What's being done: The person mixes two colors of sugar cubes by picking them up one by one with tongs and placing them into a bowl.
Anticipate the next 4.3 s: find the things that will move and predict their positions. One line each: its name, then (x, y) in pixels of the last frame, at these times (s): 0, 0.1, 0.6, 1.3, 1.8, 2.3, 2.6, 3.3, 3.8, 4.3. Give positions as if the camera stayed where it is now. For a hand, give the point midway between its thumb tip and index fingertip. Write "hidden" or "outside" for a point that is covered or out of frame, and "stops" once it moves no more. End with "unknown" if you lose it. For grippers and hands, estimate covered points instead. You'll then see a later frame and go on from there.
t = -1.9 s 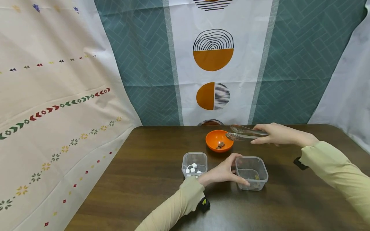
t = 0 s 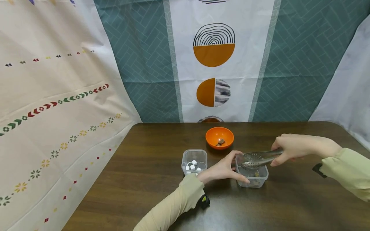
metal tongs: (261, 158) (261, 158) (257, 162) (253, 165) stops
right hand: (272, 162) (270, 161) (270, 166) (261, 167) (263, 165) (262, 166) (258, 162) (259, 165) (264, 163) (264, 163)

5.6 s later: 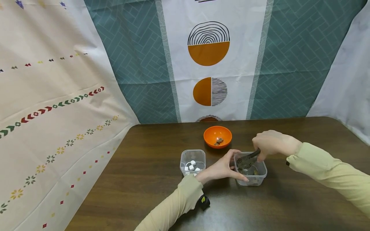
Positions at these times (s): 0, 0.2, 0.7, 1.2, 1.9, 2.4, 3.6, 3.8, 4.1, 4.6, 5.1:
metal tongs: (249, 159) (249, 160) (249, 161) (251, 157) (255, 150) (242, 133) (232, 130) (235, 129) (239, 129) (246, 131) (248, 132)
brown sugar cube: hidden hidden hidden hidden (240, 155) (227, 136) (219, 141) stops
right hand: (259, 159) (258, 160) (258, 160) (263, 159) (270, 153) (254, 136) (239, 132) (243, 132) (247, 135) (253, 133) (254, 136)

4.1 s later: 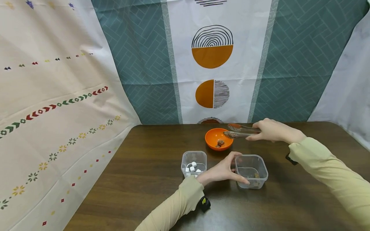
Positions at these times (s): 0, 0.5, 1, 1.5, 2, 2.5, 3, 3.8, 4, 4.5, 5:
metal tongs: (241, 131) (248, 134) (250, 134) (255, 140) (260, 146) (261, 157) (258, 163) (256, 165) (255, 166) (254, 166) (256, 158)
right hand: (249, 137) (254, 135) (256, 138) (263, 142) (269, 146) (275, 160) (271, 164) (267, 166) (267, 166) (267, 165) (267, 161)

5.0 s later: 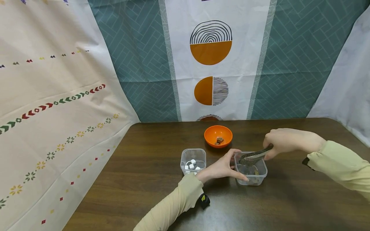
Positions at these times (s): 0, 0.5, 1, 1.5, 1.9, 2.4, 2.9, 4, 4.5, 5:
metal tongs: (256, 155) (255, 150) (241, 135) (232, 132) (232, 134) (237, 134) (244, 139) (259, 149) (258, 156) (253, 161)
brown sugar cube: hidden (240, 155) (227, 138) (221, 135) (219, 137) (217, 140) (217, 140) (217, 140) hidden hidden
right hand: (266, 159) (270, 152) (255, 139) (243, 136) (240, 138) (244, 137) (251, 140) (271, 153) (271, 158) (265, 162)

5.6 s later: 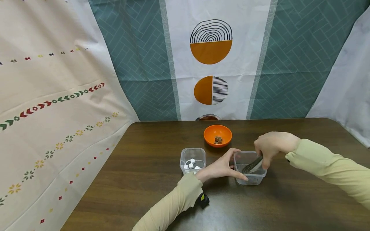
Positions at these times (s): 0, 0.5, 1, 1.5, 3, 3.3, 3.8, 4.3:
metal tongs: (253, 165) (251, 162) (250, 161) (248, 161) (249, 138) (240, 133) (234, 131) (233, 133)
brown sugar cube: hidden hidden hidden hidden (233, 143) (227, 138) (223, 135) (222, 141)
right hand: (266, 162) (263, 161) (260, 160) (258, 159) (262, 140) (252, 136) (245, 132) (242, 135)

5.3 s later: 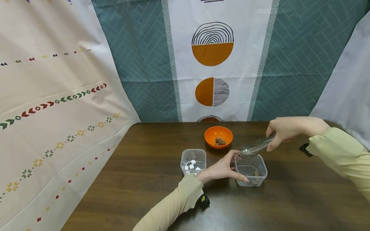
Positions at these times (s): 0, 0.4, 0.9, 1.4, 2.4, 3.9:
metal tongs: (257, 146) (257, 156) (256, 161) (254, 165) (254, 162) (258, 153)
right hand: (269, 149) (272, 157) (270, 160) (267, 163) (268, 162) (270, 154)

